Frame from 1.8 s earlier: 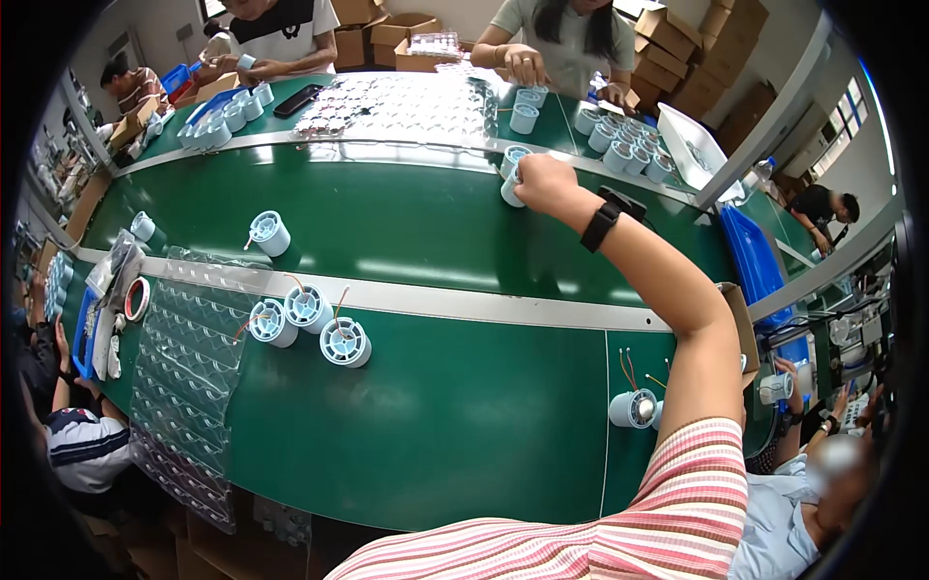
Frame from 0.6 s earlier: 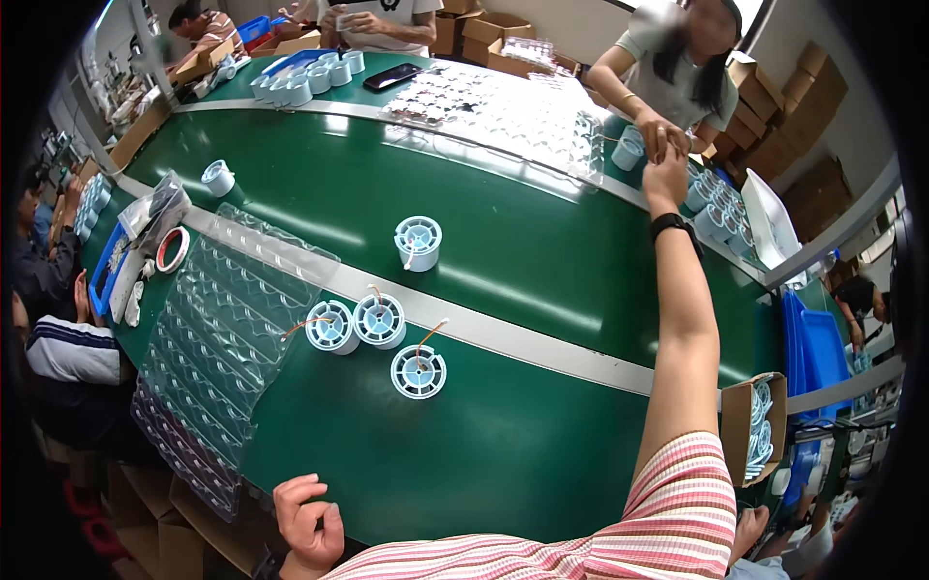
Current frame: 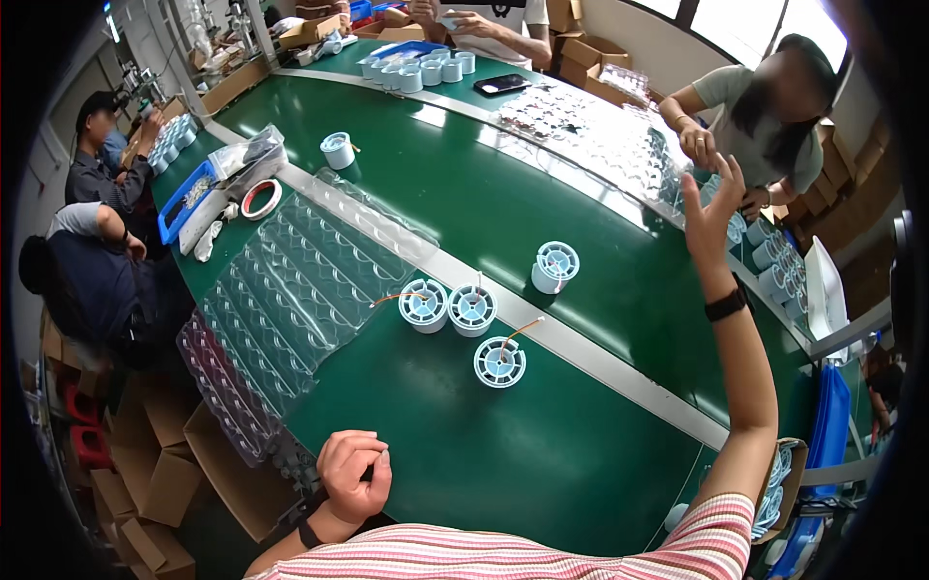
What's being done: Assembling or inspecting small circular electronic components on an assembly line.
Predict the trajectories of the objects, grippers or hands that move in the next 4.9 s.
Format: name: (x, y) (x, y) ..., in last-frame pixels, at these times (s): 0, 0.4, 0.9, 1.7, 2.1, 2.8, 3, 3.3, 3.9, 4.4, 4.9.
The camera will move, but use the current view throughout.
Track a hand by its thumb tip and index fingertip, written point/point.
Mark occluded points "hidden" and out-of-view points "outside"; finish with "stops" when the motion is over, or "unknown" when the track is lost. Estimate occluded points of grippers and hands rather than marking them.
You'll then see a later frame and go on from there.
clear tray of small components: (588, 133) (588, 133) (588, 133) (588, 133) (588, 133) (588, 133) (598, 132) (588, 127) (566, 115) stops
light blue round housing: (555, 267) (555, 267) (555, 267) (704, 197) (708, 202) (707, 217) stops
light blue round housing: (338, 149) (338, 149) (338, 149) (338, 149) (338, 149) (338, 149) (338, 149) (338, 149) (338, 149) (338, 149) (566, 267)
light blue round housing: hidden (504, 136) (504, 136) (504, 136) (504, 136) (504, 136) (504, 136) (504, 136) (504, 136) (504, 136) (595, 267)
light blue wired housing: (499, 362) (499, 362) (448, 336) (457, 333) stops
right hand: (685, 185)/(721, 162) (486, 427)/(441, 346) (411, 373)/(400, 301) (684, 215)/(694, 185) (691, 209)/(712, 195) (653, 208)/(648, 197) (650, 200)/(646, 192) (636, 189)/(632, 181) (610, 166)/(604, 160) (587, 181)/(585, 162) (568, 297)/(551, 243)

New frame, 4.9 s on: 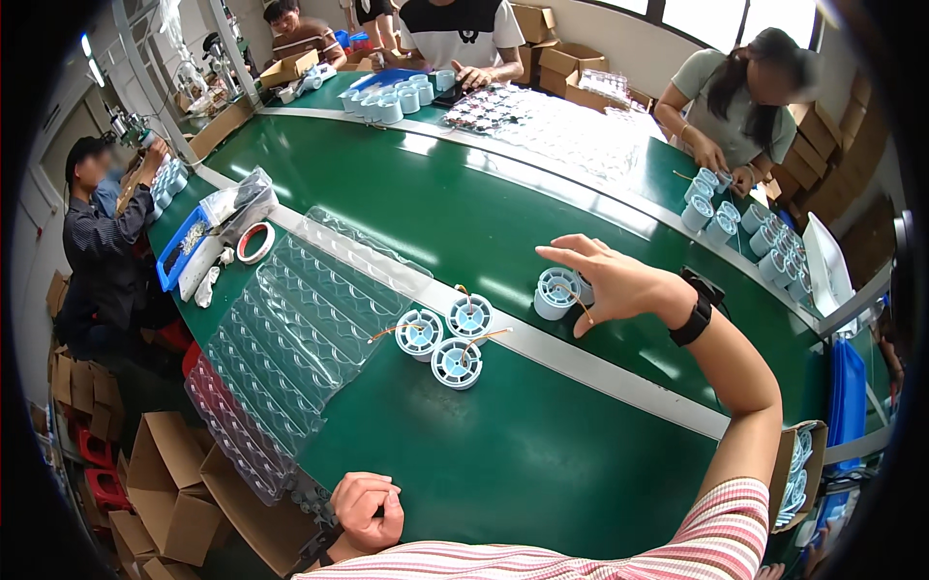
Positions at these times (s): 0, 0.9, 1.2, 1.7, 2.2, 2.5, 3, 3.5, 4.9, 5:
stack of clear plastic trays: (290, 336) (290, 336) (290, 336) (290, 336) (290, 336) (290, 336) (290, 336) (290, 336) (118, 306) (112, 277)
light blue round housing: (556, 293) (657, 173) stops
light blue round housing: (586, 287) (658, 191) (669, 199) stops
left hand: (390, 492)/(388, 504) (390, 490)/(386, 505) (388, 492)/(384, 503) (388, 492)/(387, 503) (392, 492)/(388, 504) (395, 492)/(392, 504) (392, 494)/(389, 504) (391, 494)/(388, 502) (84, 408)/(82, 375) (74, 396)/(72, 359)
right hand: (566, 314)/(544, 262) (645, 180)/(660, 160) (625, 198)/(630, 160) (609, 188)/(617, 179) (598, 182)/(603, 177) (592, 195)/(605, 171) (450, 403)/(395, 341) (437, 447)/(388, 388) (376, 464)/(366, 454) (376, 466)/(365, 456)

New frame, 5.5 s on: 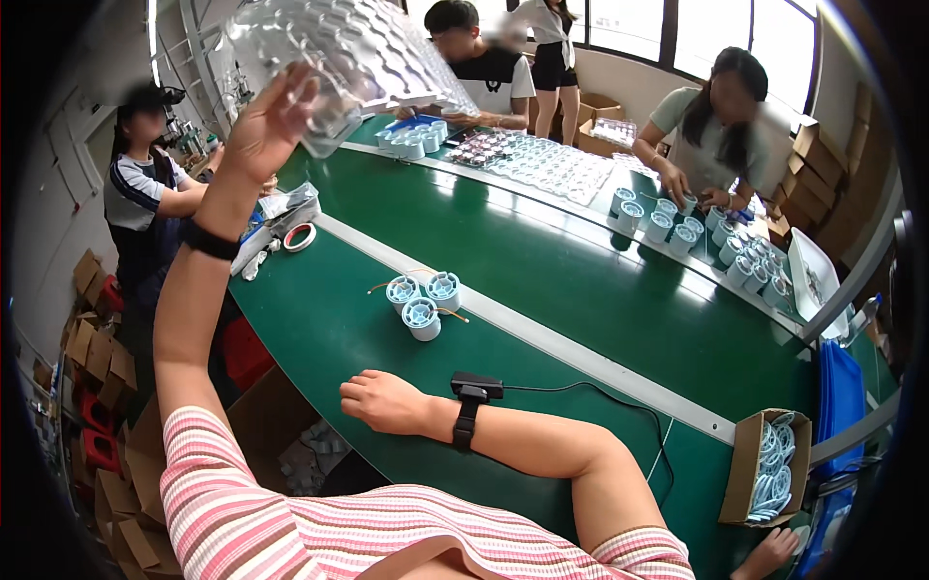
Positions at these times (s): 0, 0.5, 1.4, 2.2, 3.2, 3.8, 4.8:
stack of clear plastic trays: (348, 61) (545, 111) (637, 147) stops
three blue housings with metal discs: hidden hidden hidden hidden (729, 253) (741, 271) (484, 397)
left hand: (275, 78)/(298, 64) (524, 117)/(527, 122) (417, 167)/(419, 165) (366, 250)/(376, 249) (360, 248)/(370, 247) (368, 250)/(377, 253) (366, 250)/(375, 253)
right hand: (355, 413)/(354, 409) (340, 419)/(331, 410) (391, 367)/(392, 364) (722, 255)/(745, 248) (715, 247)/(742, 247) (728, 256)/(753, 261) (479, 445)/(459, 388)

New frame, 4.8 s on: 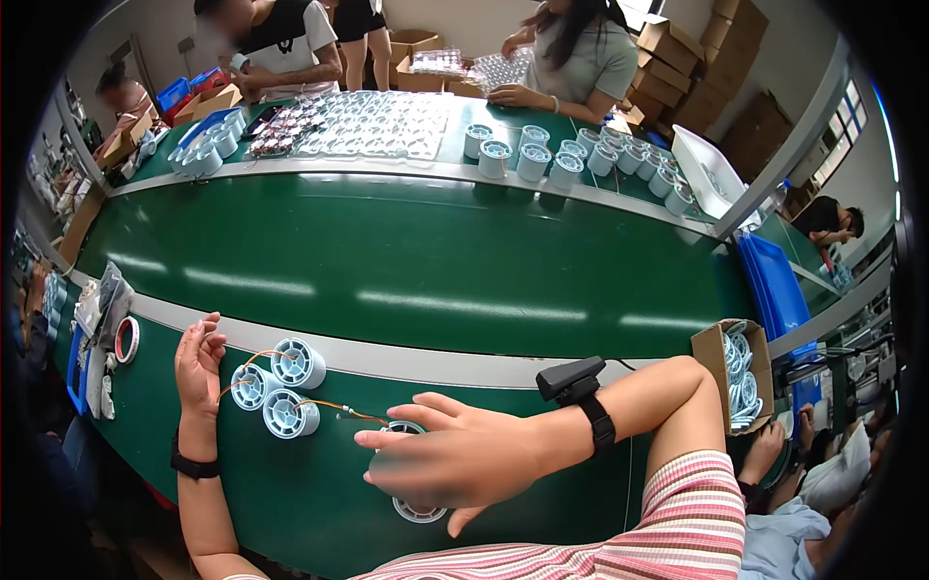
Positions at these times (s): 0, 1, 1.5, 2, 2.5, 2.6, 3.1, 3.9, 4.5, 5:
three blue housings with metal discs: hidden (599, 145) (599, 145) (592, 156) (616, 156) (583, 144) (380, 398) (357, 435) stops
two blue housings with metal discs: hidden hidden hidden hidden hidden hidden hidden (661, 182) (459, 283) (414, 444)
right hand: (445, 521)/(385, 479) (482, 161)/(522, 120) (573, 140)/(590, 122) (571, 149)/(595, 134) (598, 142)/(621, 130) (572, 153)/(589, 123) (431, 438)/(346, 411) (648, 182)/(666, 173) (458, 308)/(460, 264) (418, 455)/(378, 398)

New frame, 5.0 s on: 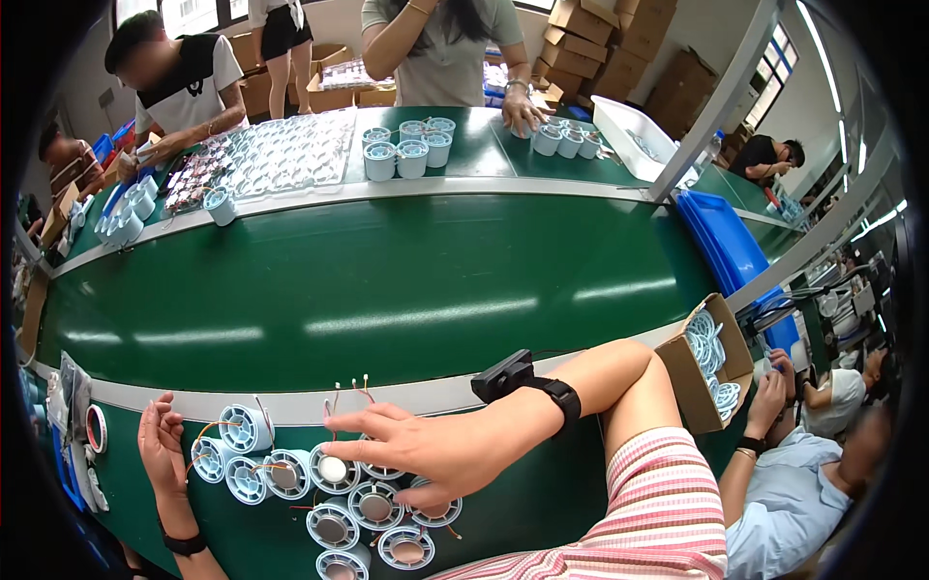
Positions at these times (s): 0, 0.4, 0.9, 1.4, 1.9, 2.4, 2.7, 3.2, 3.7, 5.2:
three blue housings with metal discs: hidden hidden hidden (586, 161) (580, 165) (580, 165) (580, 165) (582, 187) (528, 251) (442, 441)
left hand: (147, 405)/(160, 403) (142, 402)/(158, 397) (130, 401)/(147, 393) (131, 405)/(147, 397) (132, 404)/(149, 399) (132, 405)/(148, 400) (131, 406)/(147, 401) (142, 400)/(157, 394) (148, 379)/(165, 373) (152, 396)/(168, 394)
right hand: (388, 493)/(331, 448) (584, 118)/(550, 118) (632, 182)/(596, 180) (552, 174)/(599, 149) (552, 172)/(572, 144) (557, 147)/(581, 143) (556, 150)/(587, 151) (567, 179)/(586, 173) (518, 264)/(518, 211) (555, 167)/(570, 147)

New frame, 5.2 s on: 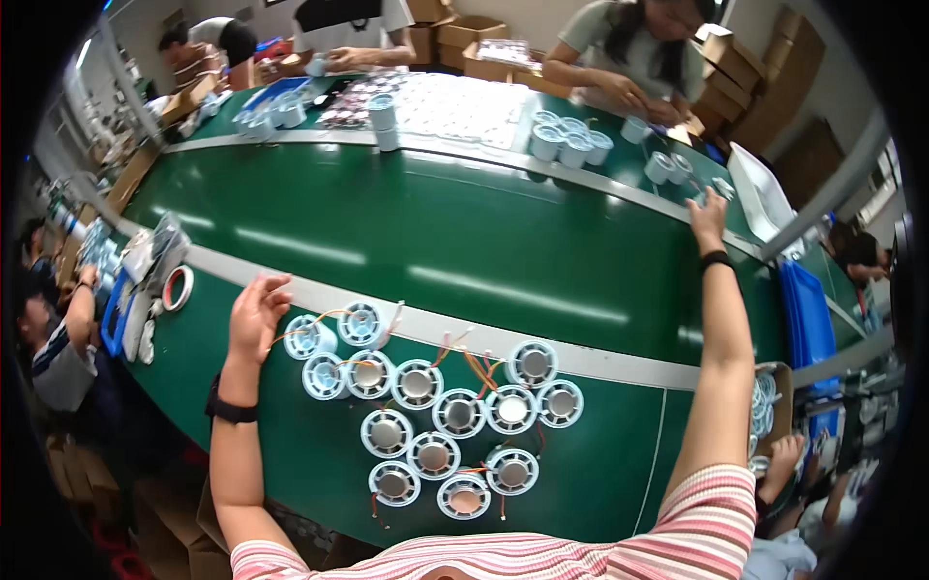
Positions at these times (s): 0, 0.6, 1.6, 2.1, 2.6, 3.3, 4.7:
three blue housings with metal discs: (459, 484) (459, 484) (459, 484) (459, 484) (459, 484) (498, 475) (486, 456)
three blue housings with metal discs: (390, 397) (390, 397) (390, 397) (390, 397) (390, 397) (402, 380) (366, 385)
two blue housings with metal discs: (446, 435) (446, 435) (446, 435) (446, 435) (446, 435) (440, 428) (427, 420)
three blue housings with metal discs: (534, 391) (534, 391) (534, 391) (534, 391) (534, 391) (492, 378) (455, 356)
two blue housings with metal discs: (668, 168) (677, 175) (669, 306) (604, 437) (573, 468) (559, 471) (545, 452)
left hand: (261, 273)/(279, 277) (256, 275)/(275, 280) (326, 247)/(326, 206) (301, 226)/(302, 202) (243, 236)/(250, 220) (491, 503)/(515, 463) (530, 517)/(568, 478)
right hand: (690, 202)/(708, 188) (657, 162)/(682, 151) (659, 289)/(678, 255) (588, 463)/(608, 413) (588, 454)/(603, 389) (454, 332)/(440, 312) (428, 303)/(417, 296)

